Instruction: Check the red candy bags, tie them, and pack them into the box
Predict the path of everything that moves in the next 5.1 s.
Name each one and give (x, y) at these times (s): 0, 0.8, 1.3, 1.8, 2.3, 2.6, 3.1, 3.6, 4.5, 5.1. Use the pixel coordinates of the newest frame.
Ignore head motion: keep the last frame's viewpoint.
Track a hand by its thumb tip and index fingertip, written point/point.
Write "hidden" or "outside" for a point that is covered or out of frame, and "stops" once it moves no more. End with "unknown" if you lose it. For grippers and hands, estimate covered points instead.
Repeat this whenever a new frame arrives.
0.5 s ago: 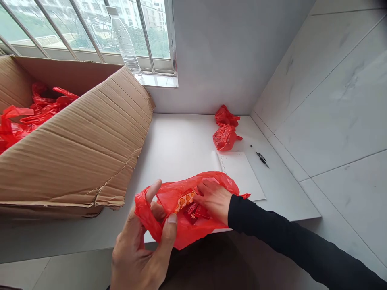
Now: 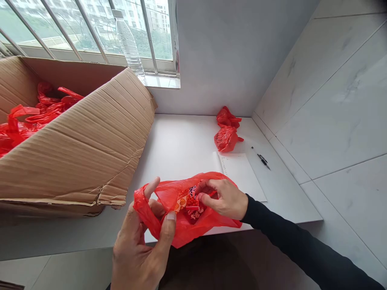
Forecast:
red snack packet with black lettering: (193, 198) (197, 194) (185, 216) stops
red candy with pale label: (195, 214) (195, 214) (196, 211) (197, 208) (198, 205) (196, 200) (200, 210) stops
left hand: (174, 212)/(153, 183) (177, 220)/(154, 190) (175, 225)/(155, 194) (170, 221)/(147, 190) (174, 222)/(153, 192) (173, 218)/(150, 188) (170, 220)/(144, 188) (173, 220)/(148, 188) (175, 224)/(149, 192) (176, 222)/(151, 188)
right hand: (201, 196)/(197, 196) (202, 198)/(198, 191) (202, 209)/(197, 207) (210, 204)/(202, 201) (205, 212)/(199, 199) (203, 207)/(199, 202) (207, 207)/(195, 195) (214, 209)/(207, 204) (212, 201)/(206, 196) (197, 194)/(199, 203)

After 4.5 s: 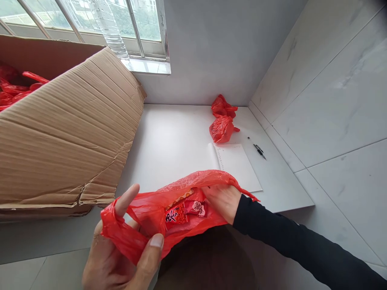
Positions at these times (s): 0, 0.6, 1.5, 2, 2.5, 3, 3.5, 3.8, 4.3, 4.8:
right hand: (206, 195)/(200, 190) (189, 190)/(193, 198) unknown

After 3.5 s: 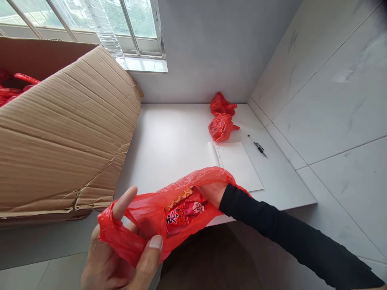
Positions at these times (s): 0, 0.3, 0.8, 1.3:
right hand: (195, 185)/(194, 190) (188, 192)/(198, 199) (189, 190)/(193, 200) (193, 185)/(189, 192)

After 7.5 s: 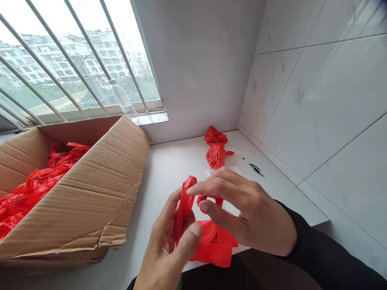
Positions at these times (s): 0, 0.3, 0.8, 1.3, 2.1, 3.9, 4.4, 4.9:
red plastic candy bag: (209, 240) (208, 243) (206, 244) (205, 243) (208, 243) hidden hidden (170, 112)
right hand: (205, 206)/(188, 200) (197, 209)/(187, 187) (195, 212)/(186, 199) (196, 211)/(193, 206) (191, 209)/(188, 210) unknown

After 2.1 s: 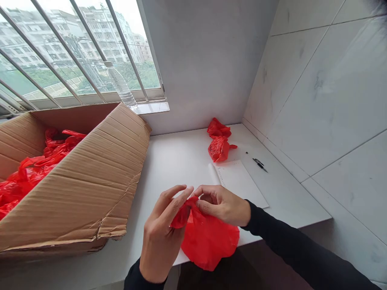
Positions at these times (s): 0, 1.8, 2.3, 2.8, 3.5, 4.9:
red plastic candy bag: (207, 234) hidden hidden (172, 99) (57, 143) (57, 143)
red plastic candy bag: (219, 149) (219, 149) (219, 149) (219, 149) hidden (188, 178)
left hand: (181, 207)/(195, 190) (179, 187)/(178, 193) (166, 187)/(169, 181) (154, 186)/(159, 178) (157, 185)/(162, 178) (172, 173)/(181, 169)

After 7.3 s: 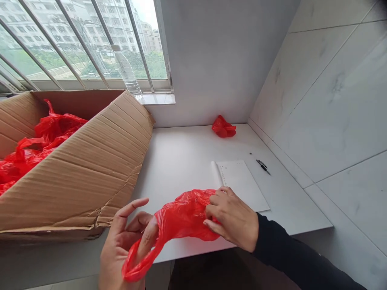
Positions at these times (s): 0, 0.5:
left hand: (160, 220)/(146, 202) (155, 237)/(160, 224)
right hand: (205, 219)/(213, 221) (208, 227)/(206, 229)

